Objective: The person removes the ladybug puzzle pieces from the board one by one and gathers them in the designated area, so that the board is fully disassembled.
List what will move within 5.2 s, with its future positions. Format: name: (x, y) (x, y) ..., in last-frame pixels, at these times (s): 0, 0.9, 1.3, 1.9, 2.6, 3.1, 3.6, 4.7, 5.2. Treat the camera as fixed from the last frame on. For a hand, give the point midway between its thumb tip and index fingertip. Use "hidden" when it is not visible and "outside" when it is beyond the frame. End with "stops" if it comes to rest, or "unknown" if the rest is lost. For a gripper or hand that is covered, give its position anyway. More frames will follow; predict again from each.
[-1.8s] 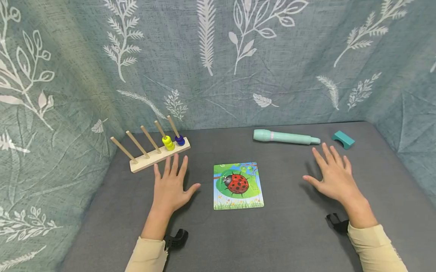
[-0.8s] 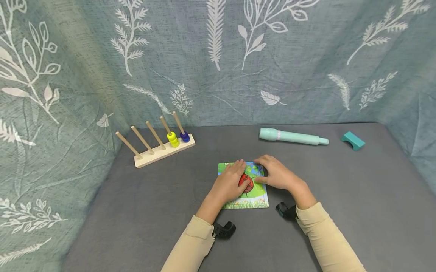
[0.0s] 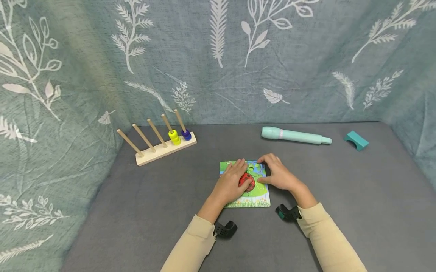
blue and green corner puzzle piece: (255, 168) (255, 167) (257, 168) (274, 165) (319, 164) (344, 165) stops
right hand: (248, 171) (247, 167) (248, 166) (265, 162) (308, 160) (331, 162) (337, 162) (339, 157) (323, 154)

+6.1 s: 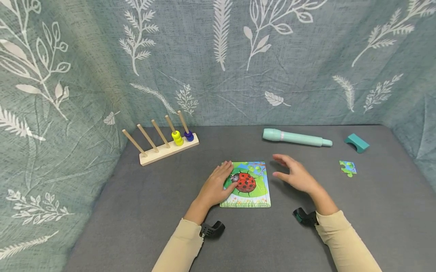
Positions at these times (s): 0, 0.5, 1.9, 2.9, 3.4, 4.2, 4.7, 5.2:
blue, green and red edge puzzle piece: (243, 168) (243, 168) (243, 169) (243, 168) (244, 167) (246, 168) (256, 167) (291, 163)
right hand: (263, 163) (243, 166) (236, 169) (236, 168) (236, 168) (238, 168) (249, 166) (281, 162)

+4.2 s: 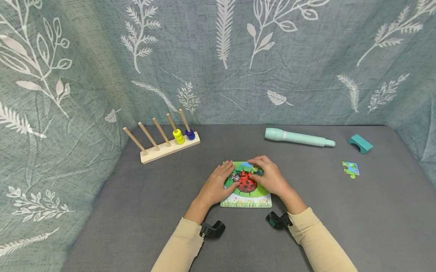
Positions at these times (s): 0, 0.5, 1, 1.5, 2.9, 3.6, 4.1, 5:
blue, green and red edge puzzle piece: (247, 168) (258, 166) (293, 163) (317, 162) (321, 164) stops
right hand: (239, 168) (251, 165) (283, 161) (307, 161) (307, 160) (280, 161) (253, 162) (227, 173)

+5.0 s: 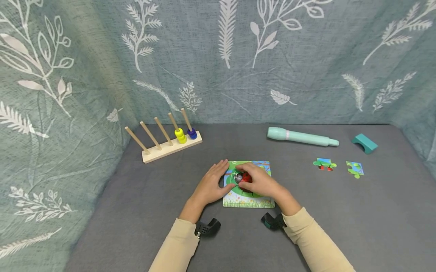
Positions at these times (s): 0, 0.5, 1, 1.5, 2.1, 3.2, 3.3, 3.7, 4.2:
green corner puzzle piece with ladybug head: (234, 168) (235, 167) (234, 168) (235, 168) (235, 168) (262, 163) (270, 163) (290, 161) (301, 161)
right hand: (228, 174) (229, 170) (228, 169) (227, 168) (228, 167) (254, 162) (261, 161) (283, 159) (293, 159)

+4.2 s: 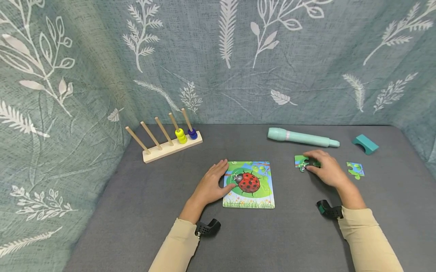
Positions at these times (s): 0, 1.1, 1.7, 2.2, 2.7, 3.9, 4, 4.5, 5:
red and lime green puzzle piece: (261, 184) (261, 184) (261, 184) (261, 184) (261, 184) (261, 183) (261, 182) (261, 182) (271, 177)
right hand: (294, 159) (290, 160) (267, 173) (255, 179) (254, 182) (254, 182) (254, 182) (255, 180) (264, 175)

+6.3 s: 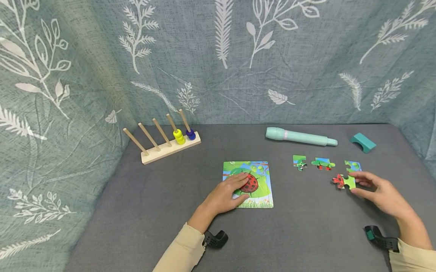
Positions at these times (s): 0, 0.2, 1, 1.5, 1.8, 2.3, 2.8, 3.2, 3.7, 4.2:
red and lime green puzzle piece: (345, 182) (354, 183) (358, 188) stops
right hand: (336, 179) (343, 181) (347, 183) (348, 181) (352, 178) (342, 176) (306, 177) (268, 178) (242, 177) (239, 181)

